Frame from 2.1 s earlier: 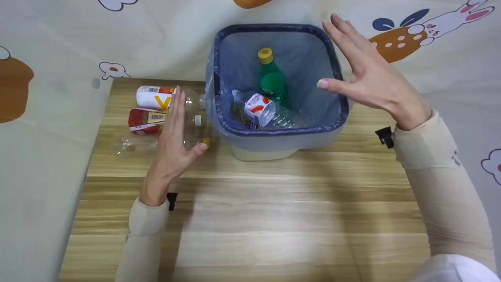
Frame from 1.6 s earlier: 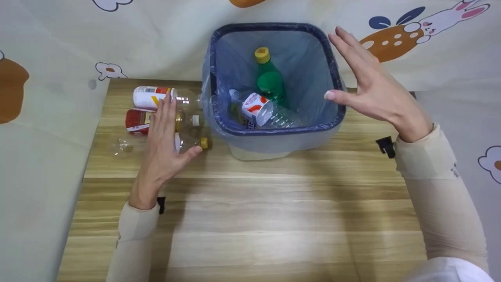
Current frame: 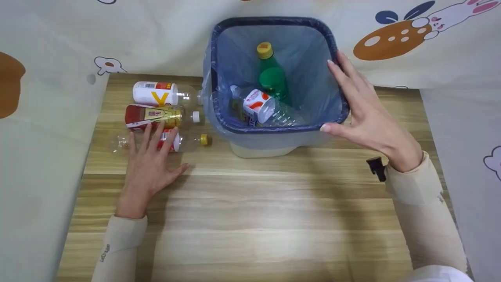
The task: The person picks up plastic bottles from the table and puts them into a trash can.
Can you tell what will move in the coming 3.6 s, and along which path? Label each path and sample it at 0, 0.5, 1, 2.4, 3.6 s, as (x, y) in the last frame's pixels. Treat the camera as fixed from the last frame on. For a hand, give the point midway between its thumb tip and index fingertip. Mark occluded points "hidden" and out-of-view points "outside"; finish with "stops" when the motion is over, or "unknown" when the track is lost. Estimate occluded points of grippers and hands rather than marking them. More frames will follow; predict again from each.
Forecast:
clear bottle with red label and yellow cap: (166, 141) (169, 155) (176, 155) (156, 87) (215, 32)
left hand: (179, 149) (180, 158) (186, 153) (163, 81) (230, 10)

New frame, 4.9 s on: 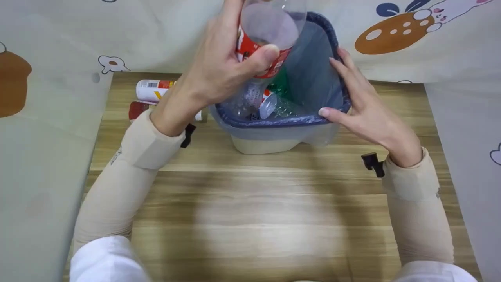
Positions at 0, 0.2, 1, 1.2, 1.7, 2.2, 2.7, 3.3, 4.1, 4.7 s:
clear bottle with red label and yellow cap: (262, 53) (255, 61) (249, 115) stops
bottle with yellow and red label and white cap: (139, 110) (139, 110) (139, 110) (139, 110) (139, 110) (139, 110) (139, 110) (139, 110) (139, 110) (163, 113)
left hand: (271, 28) (259, 37) (249, 45) (261, 55) (253, 62) (200, 79) (190, 87) (181, 109) (174, 115) (173, 117)

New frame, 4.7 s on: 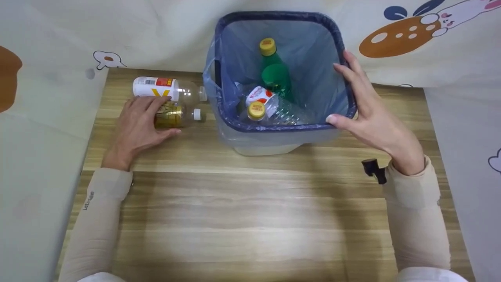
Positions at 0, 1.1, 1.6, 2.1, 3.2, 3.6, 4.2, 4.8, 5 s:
bottle with yellow and red label and white cap: (164, 115) (169, 122) (170, 127) (169, 128) (170, 129) (170, 129) (171, 126) (170, 122) (170, 122)
left hand: (171, 117) (174, 124) (175, 127) (174, 129) (175, 128) (175, 128) (174, 125) (171, 119) (172, 119)

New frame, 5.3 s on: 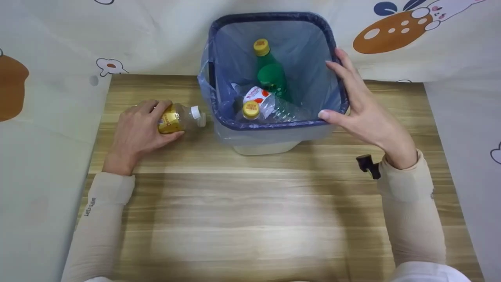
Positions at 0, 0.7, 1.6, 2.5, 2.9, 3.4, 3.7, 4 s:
bottle with yellow and red label and white cap: (166, 120) (166, 121) (157, 109) (157, 92) (153, 79) (172, 64) (179, 60) (193, 47)
left hand: (173, 121) (173, 122) (163, 109) (163, 89) (160, 76) (182, 62) (188, 60) (205, 48)

